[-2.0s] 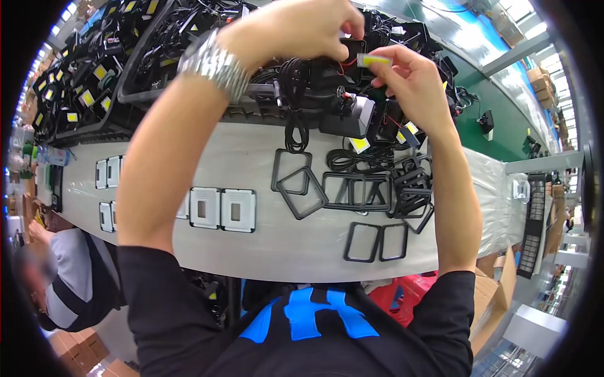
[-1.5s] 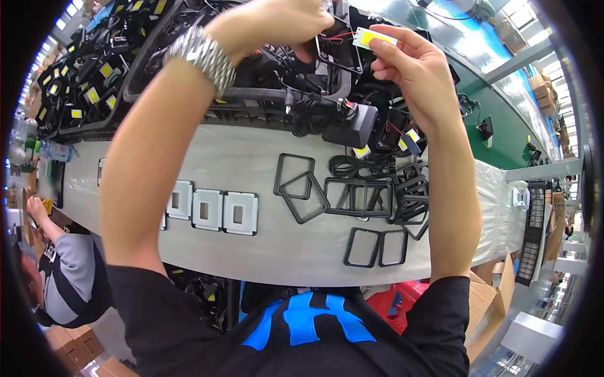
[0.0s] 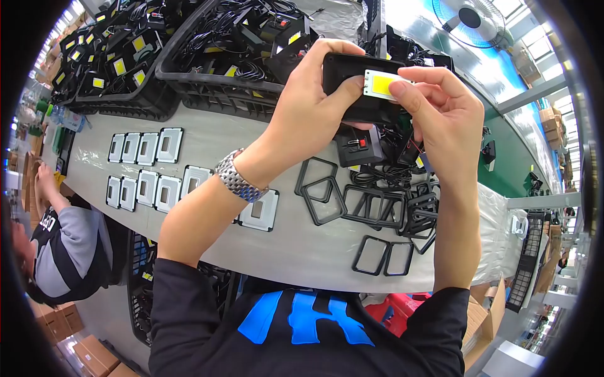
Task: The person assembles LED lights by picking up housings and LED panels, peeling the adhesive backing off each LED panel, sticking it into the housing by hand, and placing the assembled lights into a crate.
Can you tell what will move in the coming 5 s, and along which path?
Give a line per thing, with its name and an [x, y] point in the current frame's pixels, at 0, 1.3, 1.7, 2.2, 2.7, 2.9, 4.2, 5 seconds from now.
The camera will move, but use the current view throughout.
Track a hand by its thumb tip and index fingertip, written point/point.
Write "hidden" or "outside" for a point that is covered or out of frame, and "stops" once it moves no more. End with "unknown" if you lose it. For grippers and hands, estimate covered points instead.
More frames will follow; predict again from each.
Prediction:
black LED light housing with wired yellow panel: [359, 146] [359, 146] [359, 146] [359, 146] [350, 150] [347, 148] [367, 80] [362, 123]
left hand: [363, 81]/[361, 57] [357, 84]/[348, 53] [362, 88]/[360, 57] [363, 77]/[361, 52] [331, 19]/[327, 19] [310, 70]/[339, 48] [360, 100]/[357, 76] [340, 104]/[359, 90]
right hand: [396, 87]/[399, 77] [376, 83]/[368, 77] [378, 88]/[369, 80] [389, 87]/[381, 71] [361, 173]/[355, 141] [363, 159]/[352, 136] [366, 109]/[367, 87] [400, 114]/[386, 107]

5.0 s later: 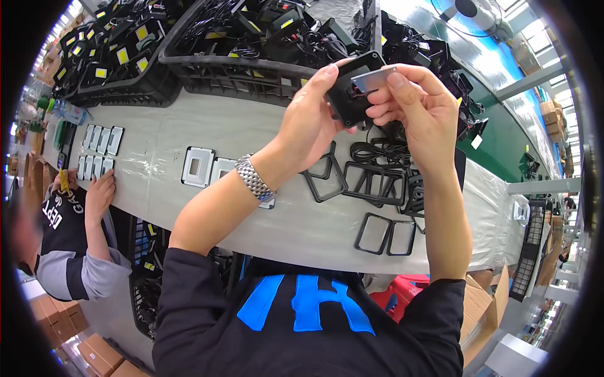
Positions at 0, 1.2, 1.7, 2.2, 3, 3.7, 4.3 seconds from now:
black LED light housing with wired yellow panel: [357, 89] [354, 77] [361, 83] [357, 83] [311, 40] [279, 16] [279, 16]
black LED light housing with wired yellow panel: hidden hidden hidden hidden [426, 117] [434, 102] [405, 120]
left hand: [336, 73]/[354, 62] [332, 98]/[350, 47] [348, 87]/[348, 55] [344, 82]/[345, 55] [329, 18]/outside [355, 44]/[360, 28] [390, 118]/[406, 94]
right hand: [392, 76]/[378, 73] [367, 77]/[363, 64] [369, 84]/[373, 76] [367, 78]/[361, 73] [426, 122]/[439, 101] [414, 113]/[442, 79] [394, 139]/[416, 83]

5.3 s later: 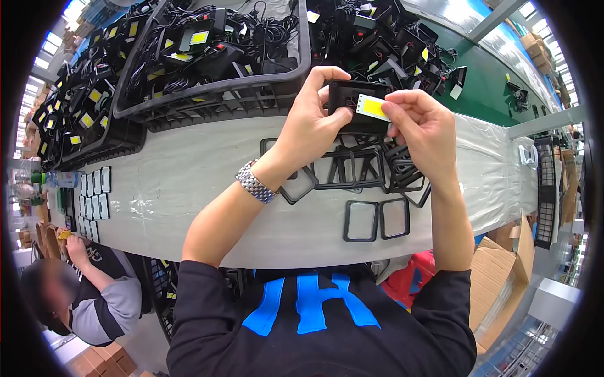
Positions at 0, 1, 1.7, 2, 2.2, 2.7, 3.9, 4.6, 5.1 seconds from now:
black LED light housing with wired yellow panel: [360, 107] [356, 117] [355, 113] [400, 65] outside hidden hidden hidden hidden
black LED light housing with wired yellow panel: hidden hidden hidden hidden hidden hidden [339, 53] [296, 83] [284, 88]
left hand: [353, 104]/[345, 79] [327, 92]/[345, 89] [346, 114]/[346, 87] [395, 67]/[395, 38] outside unknown
right hand: [386, 104]/[385, 102] [367, 112]/[368, 108] [365, 109]/[359, 102] [449, 91]/[431, 73] [462, 106]/[449, 87] [351, 78]/[375, 30] [355, 45]/[350, 31] [317, 76]/[309, 67] [313, 135]/[297, 102]

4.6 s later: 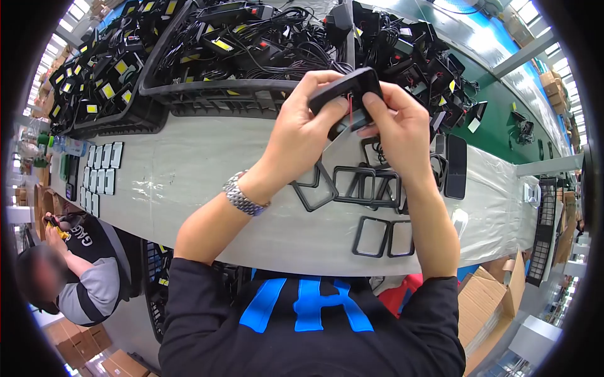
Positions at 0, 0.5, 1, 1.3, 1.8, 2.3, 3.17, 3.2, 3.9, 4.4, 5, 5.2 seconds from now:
black LED light housing with wired yellow panel: [346, 99] [335, 101] [345, 113] [346, 119] [339, 114] [344, 121] [342, 122] [341, 121] [226, 20] stops
black LED light housing with wired yellow panel: hidden hidden hidden hidden hidden hidden hidden hidden hidden [306, 23] [305, 99] [304, 96]
left hand: [343, 105]/[341, 84] [325, 105]/[339, 69] [333, 128]/[337, 81] [333, 135]/[336, 88] [337, 123]/[332, 87] [323, 142]/[332, 91] [330, 126]/[332, 91] [330, 124]/[331, 90] outside [274, 41]/[270, 29] [295, 119]/[273, 55] [294, 110]/[291, 62]
right hand: [366, 97]/[358, 85] [352, 151]/[347, 118] [360, 118]/[363, 110] [351, 120]/[355, 110] [357, 134]/[363, 125] [346, 124]/[355, 116] [354, 117]/[352, 108] [354, 116]/[352, 107] [367, 46]/[374, 39] [313, 54]/[315, 43] [345, 89]/[345, 82] [349, 85]/[344, 80]

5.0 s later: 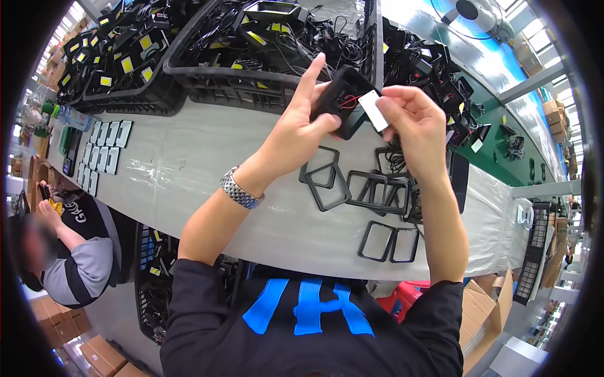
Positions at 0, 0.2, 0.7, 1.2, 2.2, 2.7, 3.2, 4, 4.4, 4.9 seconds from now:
black LED light housing with wired yellow panel: [343, 102] [344, 99] [341, 104] [360, 117] [363, 116] outside hidden hidden hidden hidden
black LED light housing with wired yellow panel: hidden hidden hidden hidden hidden [421, 119] [413, 118] [427, 129] [424, 137] [411, 144]
left hand: [333, 119]/[319, 55] [333, 110]/[335, 65] [344, 102]/[338, 85] [352, 135]/[354, 92] [360, 112]/[364, 90] outside [380, 134]/[382, 104] [411, 107]/[415, 104] [418, 128]/[424, 118] [408, 136]/[413, 122]
right hand: [382, 98]/[380, 92] [387, 96]/[381, 90] [397, 122]/[390, 117] [376, 121]/[375, 105] [375, 116]/[369, 104] [431, 123]/[440, 110] [427, 115]/[427, 108] [427, 126]/[439, 96] [427, 145]/[434, 111] [430, 162]/[423, 144]

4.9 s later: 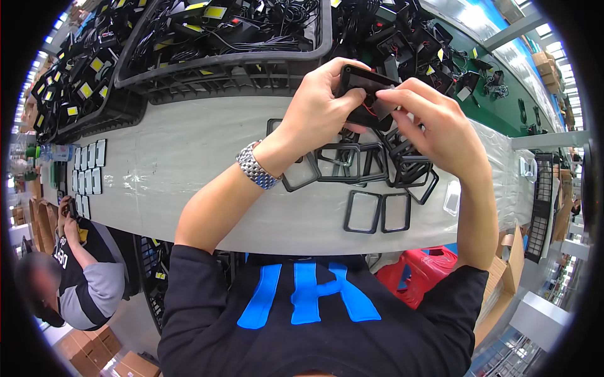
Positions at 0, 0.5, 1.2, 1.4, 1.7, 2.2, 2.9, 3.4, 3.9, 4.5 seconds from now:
black LED light housing with wired yellow panel: [368, 97] [359, 95] [376, 101] [369, 100] [366, 104] [366, 102] [370, 114] [362, 107] [391, 96] hidden
left hand: [365, 89]/[370, 72] [354, 92]/[356, 71] [361, 119]/[367, 74] [358, 118]/[360, 72] [361, 108]/[359, 77] [360, 102]/[360, 72] [362, 115]/[366, 86] [358, 107]/[358, 80] [386, 94]/[388, 72] outside
right hand: [397, 115]/[384, 94] [397, 116]/[395, 98] [388, 101]/[390, 96] [382, 100]/[382, 93] [370, 108]/[378, 102] [386, 119]/[400, 91] [385, 124]/[387, 107] [373, 118]/[383, 93] [398, 95]/[391, 88] [401, 70]/[402, 60]

